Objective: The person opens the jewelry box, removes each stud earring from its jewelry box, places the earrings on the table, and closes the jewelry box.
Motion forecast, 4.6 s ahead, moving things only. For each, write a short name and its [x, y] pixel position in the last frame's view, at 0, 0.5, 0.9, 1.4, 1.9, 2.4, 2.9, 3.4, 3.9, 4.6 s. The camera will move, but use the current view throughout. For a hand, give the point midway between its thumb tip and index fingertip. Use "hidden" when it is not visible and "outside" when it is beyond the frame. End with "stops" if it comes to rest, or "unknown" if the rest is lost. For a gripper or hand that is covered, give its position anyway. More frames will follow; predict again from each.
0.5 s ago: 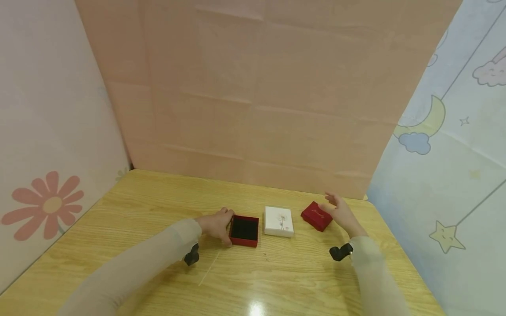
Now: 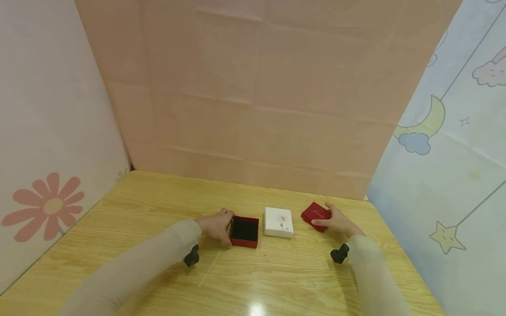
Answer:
red jewelry box base: [244, 232] [244, 232] [244, 232] [244, 232] [244, 232] [244, 232] [245, 232] [246, 229] [246, 219] [246, 218]
red lid with gold lettering: [317, 216] [316, 215] [316, 215] [314, 212] [305, 202] [280, 199] [275, 201] [278, 201] [282, 201] [279, 194]
left hand: [237, 235] [237, 235] [236, 235] [237, 235] [237, 236] [236, 235] [237, 236] [239, 233] [238, 224] [237, 223]
right hand: [325, 214] [325, 221] [324, 221] [321, 218] [312, 207] [288, 204] [283, 205] [285, 206] [289, 206] [286, 199]

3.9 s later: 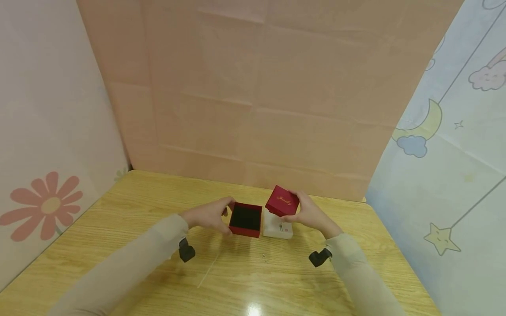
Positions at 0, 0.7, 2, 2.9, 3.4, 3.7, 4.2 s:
red lid with gold lettering: [282, 202] [279, 195] [251, 210] stops
right hand: [289, 207] [286, 200] [257, 213] [258, 215] [258, 216] [258, 217] [265, 200]

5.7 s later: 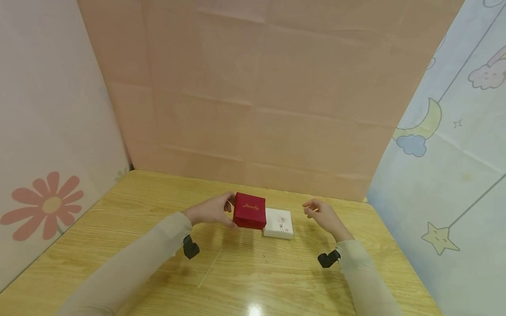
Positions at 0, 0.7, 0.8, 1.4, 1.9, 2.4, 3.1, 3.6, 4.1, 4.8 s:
left hand: [242, 217] [237, 217] [237, 218] [235, 219] [234, 221] [233, 216] [247, 198] [269, 204] [276, 216] [274, 225]
right hand: [308, 209] [307, 209] [308, 209] [306, 209] [306, 208] [306, 210] [305, 210] [299, 207] [293, 210] [289, 224]

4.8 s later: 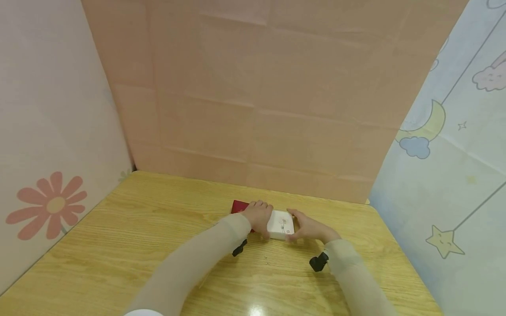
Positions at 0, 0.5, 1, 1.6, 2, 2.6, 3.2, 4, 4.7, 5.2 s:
white lid with flower print: [280, 224] [281, 223] [282, 216] [282, 199] [281, 198] [281, 199] [280, 198] [277, 197] stops
left hand: [275, 227] [276, 227] [278, 218] [275, 198] [274, 203] [275, 204] [274, 203] [272, 202] stops
right hand: [291, 225] [291, 225] [292, 218] [293, 204] [292, 203] [291, 204] [290, 203] [288, 199] [285, 202] [284, 202]

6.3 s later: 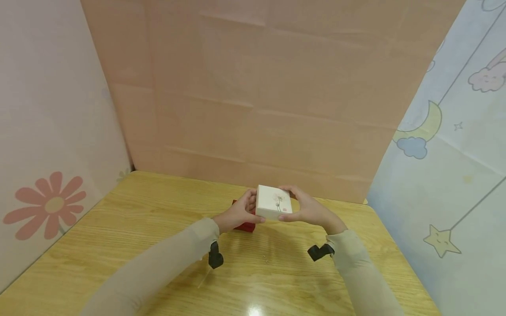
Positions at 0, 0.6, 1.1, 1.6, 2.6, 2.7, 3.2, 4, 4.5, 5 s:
white lid with flower print: [274, 200] [279, 193] [297, 176] [307, 203] [310, 215] [310, 215] [308, 220] stops
white jewelry box base with earrings: [272, 217] [273, 211] [271, 203] [270, 203] [269, 203] [269, 203] [269, 204] [261, 216] [251, 235] [246, 244]
left hand: [268, 207] [269, 208] [267, 207] [265, 207] [265, 208] [265, 208] [264, 208] [257, 220] [245, 238] [241, 247]
right hand: [282, 204] [287, 197] [307, 182] [315, 208] [321, 222] [321, 222] [320, 198] [307, 202] stops

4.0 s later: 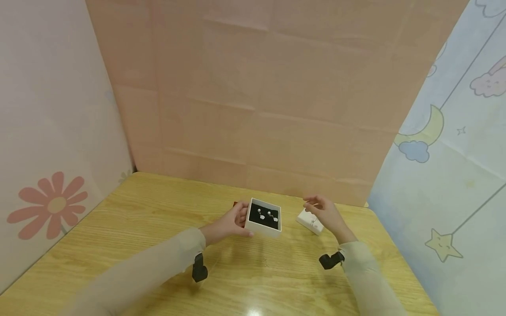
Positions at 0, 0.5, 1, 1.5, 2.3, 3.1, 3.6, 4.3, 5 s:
white jewelry box base with earrings: [263, 218] [253, 237] [248, 246] [246, 248] stops
left hand: [259, 222] [247, 240] [242, 249] [239, 254] [238, 258] stops
right hand: [309, 204] [308, 205] [307, 205] [307, 204] [307, 204] [307, 204] [307, 204] [301, 205] [261, 242]

